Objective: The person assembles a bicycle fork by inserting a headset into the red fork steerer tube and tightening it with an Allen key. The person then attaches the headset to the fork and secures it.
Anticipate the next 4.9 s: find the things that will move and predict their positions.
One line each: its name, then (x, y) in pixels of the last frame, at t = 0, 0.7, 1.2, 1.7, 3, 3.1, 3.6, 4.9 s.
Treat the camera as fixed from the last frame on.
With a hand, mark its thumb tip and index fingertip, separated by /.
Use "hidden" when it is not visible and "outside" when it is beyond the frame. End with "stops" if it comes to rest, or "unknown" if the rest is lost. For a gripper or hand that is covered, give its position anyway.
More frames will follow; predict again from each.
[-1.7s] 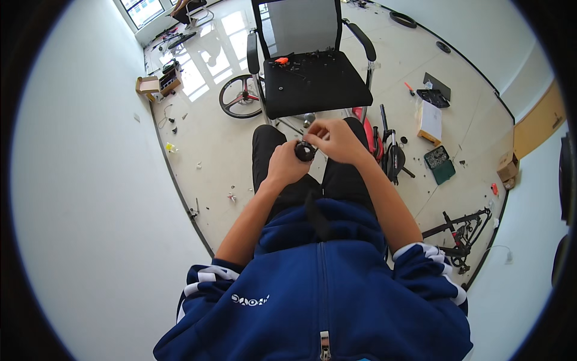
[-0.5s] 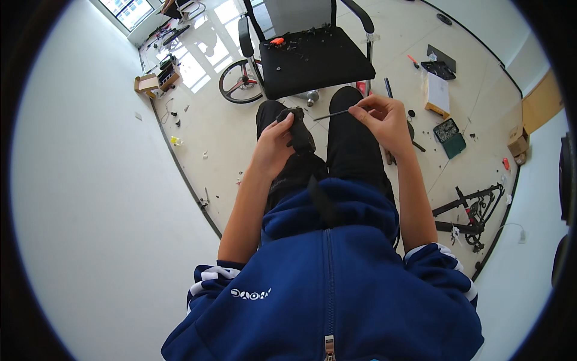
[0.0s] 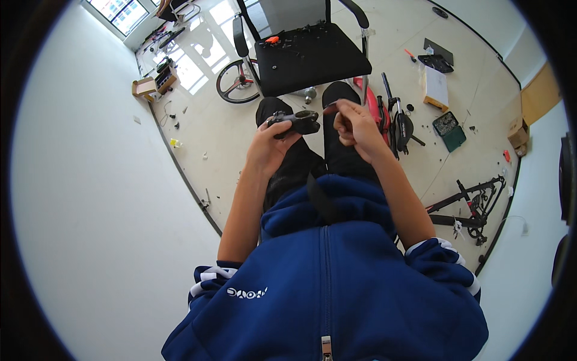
thin Allen key: (330, 108) (349, 84) (325, 128) (336, 109) (317, 101) (321, 105) (325, 125) (324, 102)
left hand: (285, 120)/(287, 117) (278, 108)/(291, 117) (285, 109)/(306, 121) (274, 106)/(299, 109) (298, 112)/(303, 124) (298, 117)/(302, 129) (300, 133)/(298, 145) (292, 113)/(300, 118)
right hand: (339, 102)/(328, 114) (348, 96)/(336, 92) (331, 128)/(338, 145) (345, 119)/(343, 127) (324, 107)/(321, 106) (328, 110)/(326, 108) (333, 124)/(331, 118) (336, 108)/(343, 111)

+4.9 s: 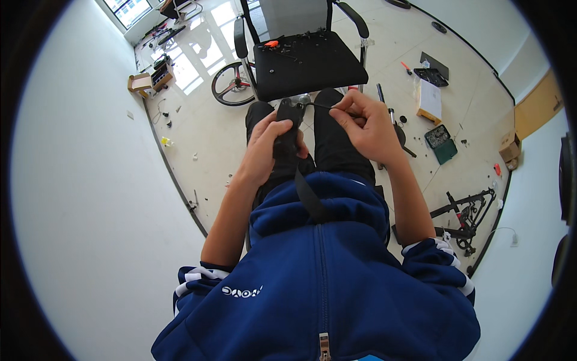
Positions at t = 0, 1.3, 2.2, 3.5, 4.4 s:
black bicycle stem: (288, 126) (292, 113) (277, 125) (286, 134) (239, 113)
thin Allen key: (323, 106) (312, 114) (315, 113) (318, 125) (266, 72)
left hand: (290, 115)/(297, 121) (304, 110)/(291, 115) (297, 131)/(288, 103) (302, 149)/(299, 118) (238, 100)/(251, 94)
right hand: (334, 113)/(341, 116) (311, 114)/(314, 122) (330, 122)/(327, 118) (327, 130)/(339, 133) (342, 111)/(338, 112)

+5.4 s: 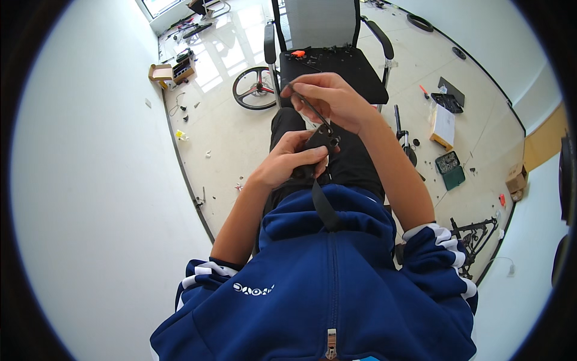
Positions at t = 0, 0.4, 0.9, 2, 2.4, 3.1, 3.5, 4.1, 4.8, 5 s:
black bicycle stem: (316, 149) (292, 130) (290, 128) (364, 163) (348, 117) (313, 94) (360, 143) (357, 129) (357, 137) (359, 136)
thin Allen key: (310, 106) (318, 112) (331, 118) (335, 140) (313, 119) (298, 114) (329, 134) (312, 133) (328, 125) (327, 125)
left hand: (322, 144)/(332, 150) (296, 118)/(311, 122) (295, 119)/(306, 114) (330, 143)/(331, 126) (308, 126)/(309, 146) (289, 119)/(290, 148) (321, 137)/(313, 153) (307, 129)/(314, 137) (312, 132)/(316, 126) (310, 133)/(314, 124)
right hand: (300, 86)/(289, 95) (336, 130)/(326, 123) (340, 126)/(332, 111) (373, 141)/(343, 149) (377, 121)/(354, 111) (344, 136)/(347, 114) (355, 154)/(352, 125) (369, 120)/(352, 121) (352, 138)/(349, 122) (352, 138)/(350, 121)

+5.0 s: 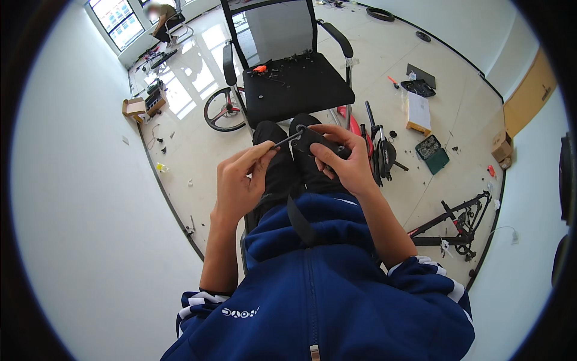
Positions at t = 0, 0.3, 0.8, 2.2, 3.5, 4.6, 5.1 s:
black bicycle stem: (320, 145) (321, 148) (331, 156) (329, 137) (317, 150) (341, 144) (324, 147)
thin Allen key: (285, 141) (284, 144) (292, 155) (273, 137) (294, 151) (310, 148) (298, 152)
left hand: (269, 153)/(271, 143) (263, 157)/(267, 147) (282, 165)/(285, 151) (272, 153)/(278, 146) (291, 167)/(278, 131) (291, 159)/(294, 154) (292, 159)/(294, 152)
right hand: (312, 150)/(309, 132) (313, 158)/(312, 136) (322, 168)/(324, 134) (323, 154)/(327, 122) (318, 157)/(311, 138) (351, 132)/(323, 143) (334, 136)/(316, 140)

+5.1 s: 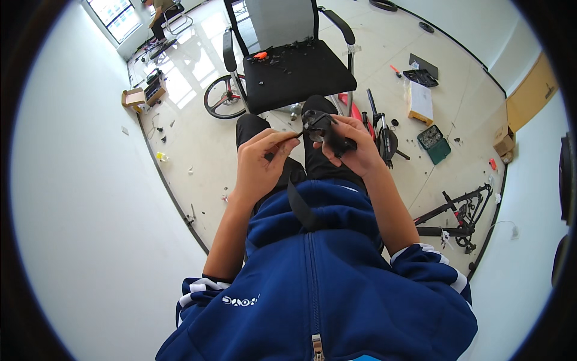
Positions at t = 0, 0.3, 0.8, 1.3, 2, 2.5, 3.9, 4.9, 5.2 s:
black bicycle stem: (325, 131) (316, 139) (300, 142) (305, 141) (323, 129) (329, 122) (311, 148) (275, 91) (270, 87)
thin Allen key: (298, 135) (298, 129) (281, 138) (285, 138) (294, 129) (295, 122) (297, 148) (320, 72) (309, 64)
left hand: (293, 142)/(295, 135) (293, 143)/(291, 128) (287, 143)/(285, 130) (289, 142)/(288, 128) (282, 141)/(282, 140) (277, 136)/(275, 131) (300, 149)/(292, 132) (274, 89)/(270, 88) (272, 92)/(268, 83)
right hand: (336, 119)/(318, 123) (319, 128)/(306, 132) (325, 128)/(322, 115) (303, 150)/(304, 125) (318, 136)/(315, 125) (324, 129)/(320, 121) (310, 159)/(307, 150) (318, 64)/(317, 67) (298, 68)/(300, 66)

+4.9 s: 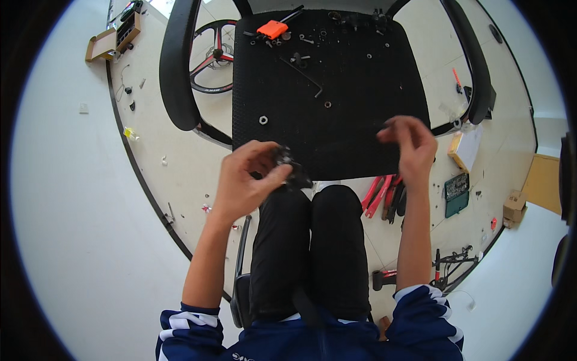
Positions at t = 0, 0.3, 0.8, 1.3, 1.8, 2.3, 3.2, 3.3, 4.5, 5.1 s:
black bicycle stem: (288, 169) (280, 147) (272, 164) (260, 290) (247, 294) (263, 296) (241, 251) (259, 258) (289, 296) (294, 287)
thin Allen key: (387, 126) (367, 77) stops
thick Allen key: (302, 77) (302, 77) (323, 110) (320, 303) (303, 298) (315, 309) (408, 218) (379, 222) (339, 271) (334, 245)
left hand: (287, 168)/(279, 150) (282, 161)/(277, 134) (258, 166)/(259, 136) (247, 294)/(274, 231) (244, 297)/(229, 264) (258, 300)/(258, 278) (222, 240)/(240, 228) (248, 250)/(263, 233) (290, 297)/(303, 269) (300, 284)/(307, 261)
right hand: (393, 122)/(388, 124) (346, 89)/(351, 82) (348, 129)/(347, 121) (353, 297)/(352, 287) (326, 292)/(317, 288) (334, 301)/(337, 300) (400, 221)/(390, 223) (376, 228)/(363, 232) (314, 272)/(318, 271) (311, 254)/(319, 256)

